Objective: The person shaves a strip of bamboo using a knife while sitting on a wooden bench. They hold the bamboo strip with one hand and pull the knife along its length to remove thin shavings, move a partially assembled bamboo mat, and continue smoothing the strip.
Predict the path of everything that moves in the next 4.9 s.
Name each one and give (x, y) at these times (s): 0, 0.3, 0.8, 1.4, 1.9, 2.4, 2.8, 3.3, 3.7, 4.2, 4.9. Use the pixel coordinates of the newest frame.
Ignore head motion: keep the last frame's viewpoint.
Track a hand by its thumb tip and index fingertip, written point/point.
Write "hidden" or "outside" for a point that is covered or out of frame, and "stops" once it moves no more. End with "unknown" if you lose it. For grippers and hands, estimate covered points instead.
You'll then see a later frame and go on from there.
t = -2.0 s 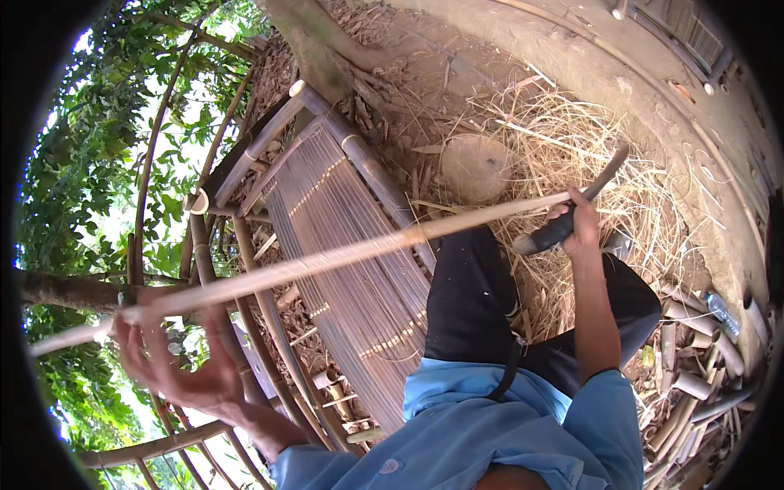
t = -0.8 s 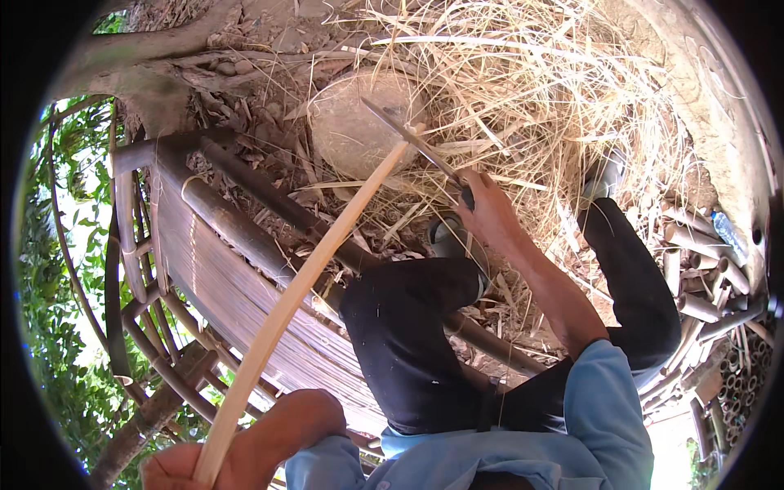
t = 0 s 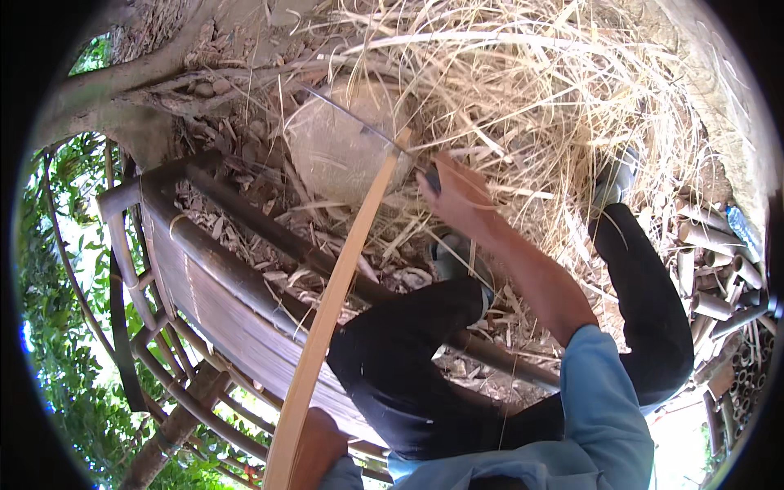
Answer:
long knife with dark handle: (380, 135) (386, 142) (407, 144) (389, 153) (411, 144) (368, 173) (411, 119) (392, 141) (369, 133) (420, 146) (384, 145)
long thin bamboo strip: (331, 306) (337, 295) (304, 286) (303, 290) (297, 291) (300, 288) (303, 279) (296, 281) (292, 286) (283, 300) (287, 295)
right hand: (420, 191)/(432, 178) (428, 182)/(438, 168) (423, 177)/(440, 171) (410, 182)/(421, 170) (432, 178)/(447, 168) (402, 200)/(415, 189) (435, 161)/(447, 153) (414, 171)/(426, 161) (420, 171)/(430, 159) (441, 188)/(456, 179) (429, 182)/(440, 175)

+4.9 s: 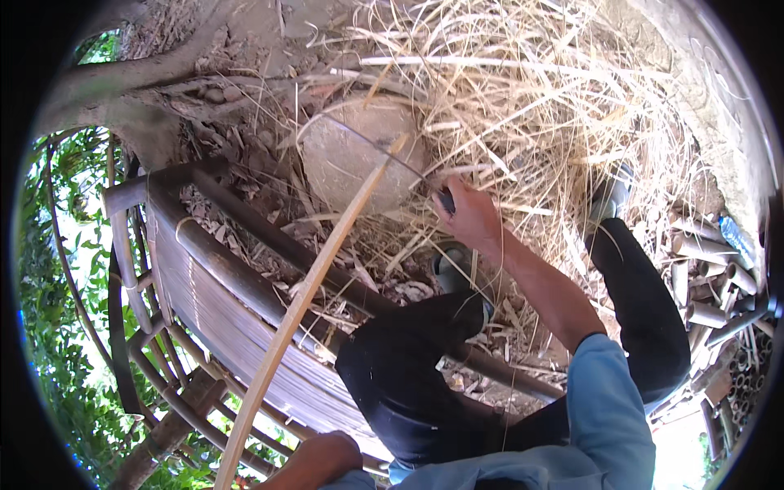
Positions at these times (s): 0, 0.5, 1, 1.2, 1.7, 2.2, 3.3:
long knife with dark handle: (394, 158) (425, 140) (413, 91) (369, 95) (330, 72) (271, 105) (335, 202)
long thin bamboo strip: (300, 300) (273, 344) (298, 459) (318, 449) (342, 366) (316, 452) (332, 400)
right hand: (436, 195)/(447, 188) (443, 189)/(460, 180) (370, 141)/(386, 132) (342, 159)/(366, 149) (293, 171)/(333, 150) (275, 195)/(313, 171) (321, 247)/(349, 228)

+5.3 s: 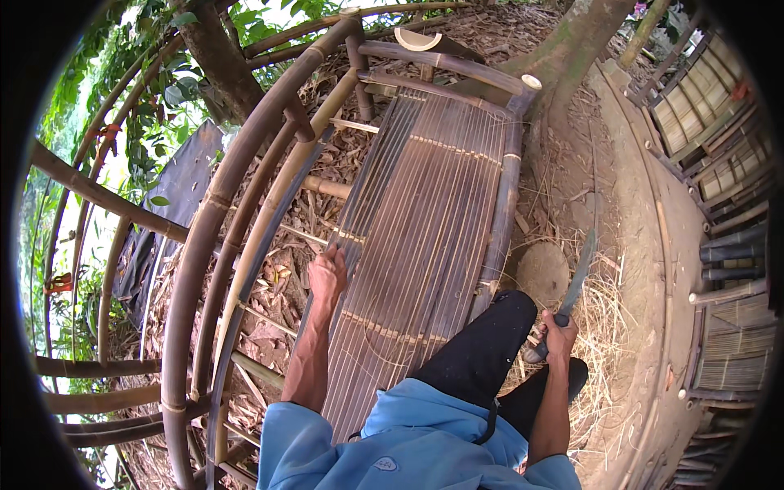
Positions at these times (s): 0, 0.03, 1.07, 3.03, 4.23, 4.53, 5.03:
long knife with dark handle: (572, 294) (572, 294) (576, 291) (553, 323) (547, 300) (528, 292) (583, 320)
long thin bamboo strip: (257, 257) (257, 257) (232, 328) (536, 303) (563, 324) (576, 325) (638, 334)
left hand: (338, 250)/(332, 245) (337, 249)/(331, 245) (245, 300)/(236, 292) unknown
right hand: (545, 310)/(549, 315) (545, 310)/(549, 315) (551, 308)/(555, 314) (541, 347)/(553, 337) (531, 348)/(538, 345) (532, 342)/(539, 343) (560, 356)/(570, 351)

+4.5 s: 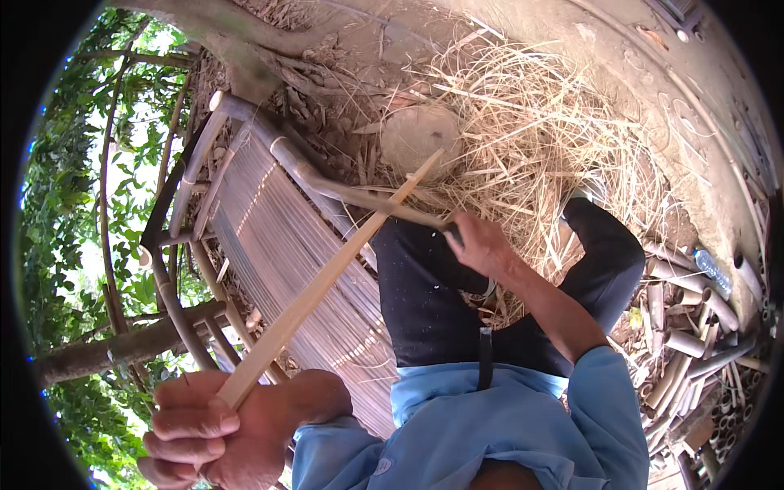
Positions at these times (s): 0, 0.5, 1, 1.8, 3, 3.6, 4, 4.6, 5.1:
long knife with dark handle: (386, 207) (419, 183) (315, 242) (330, 238) (456, 168) (333, 215) (328, 248) (332, 229) (378, 186)
long thin bamboo strip: (309, 298) (265, 308) (289, 309) (306, 277) (303, 257) (325, 284) (314, 289) (321, 266) (330, 255)
left hand: outside/(188, 471) (170, 442)/(190, 376) (195, 447)/(216, 392) (183, 439)/(204, 396) (140, 405)/(158, 390) (235, 464)/(235, 398) (238, 459)/(236, 396) (208, 451)/(238, 412) (197, 440)/(230, 409)
right hand: (452, 224)/(460, 216) (447, 239)/(456, 216) (388, 286)/(391, 270) (393, 265)/(406, 258) (468, 196)/(472, 181) (414, 272)/(421, 255) (413, 276)/(426, 268) (410, 268)/(418, 258) (429, 216)/(432, 209)

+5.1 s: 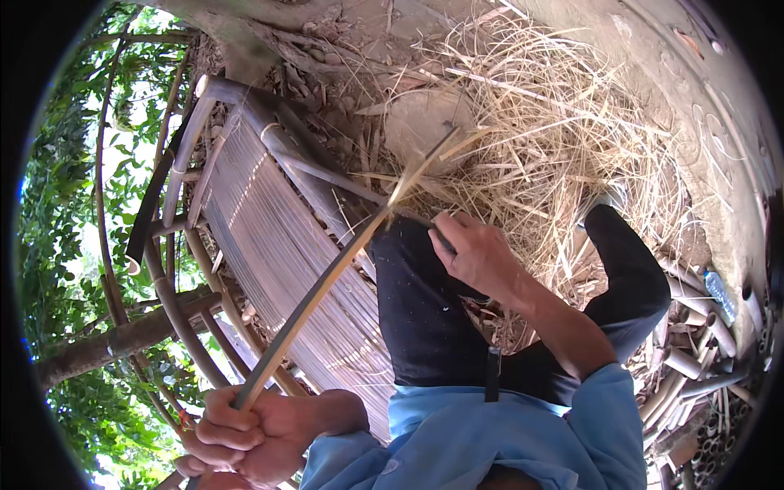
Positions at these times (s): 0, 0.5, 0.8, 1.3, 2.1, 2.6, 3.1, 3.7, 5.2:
long knife with dark handle: (374, 197) (416, 166) (490, 165) (292, 314) (405, 162) (476, 158) (374, 210) (392, 198) (595, 78)
long thin bamboo strip: (312, 298) (325, 265) (320, 258) (279, 335) (314, 274) (320, 247) (286, 334) (320, 324) hidden
left hand: outside/(222, 472) (179, 482)/(201, 459) (151, 455)/(174, 442) (187, 487)/(185, 462) (172, 473)/(192, 454) (149, 449)/(163, 430) outside/(207, 476) outside/(233, 489) (194, 78)/(183, 49)
right hand: (433, 236)/(437, 228) (460, 199)/(462, 195) (508, 193)/(510, 177) (395, 321)/(401, 306) (449, 205)/(456, 201) (497, 191)/(500, 180) (433, 257)/(440, 249) (440, 245)/(448, 239) (596, 143)/(606, 149)

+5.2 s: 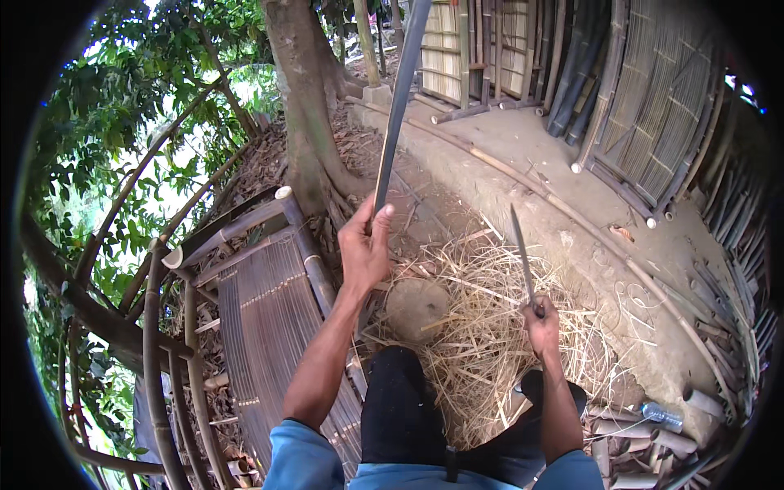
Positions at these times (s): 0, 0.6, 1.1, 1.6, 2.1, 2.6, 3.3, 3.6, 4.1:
long knife with dark handle: (526, 269) (448, 339) (465, 320) (531, 255) (531, 253) (417, 389) (483, 287) (426, 371) (524, 260)
long thin bamboo strip: (407, 67) (510, 191) (511, 211) (519, 258) (507, 265) (487, 257) (476, 282) (469, 292) (493, 278)
left hand: (389, 208)/(382, 189) (433, 348)/(436, 333) (416, 389)/(416, 374) (408, 398)/(417, 393) (399, 428)/(403, 419) (408, 404)/(406, 389) (398, 405)/(402, 393) (408, 397)/(415, 383) (370, 445)/(376, 434)
right hand: (523, 303)/(529, 309) (465, 360)/(494, 349) (482, 343)/(509, 336) (539, 290)/(553, 305) (540, 277)/(550, 299) (434, 399)/(464, 388) (500, 321)/(518, 332) (437, 390)/(465, 381) (532, 281)/(541, 303)

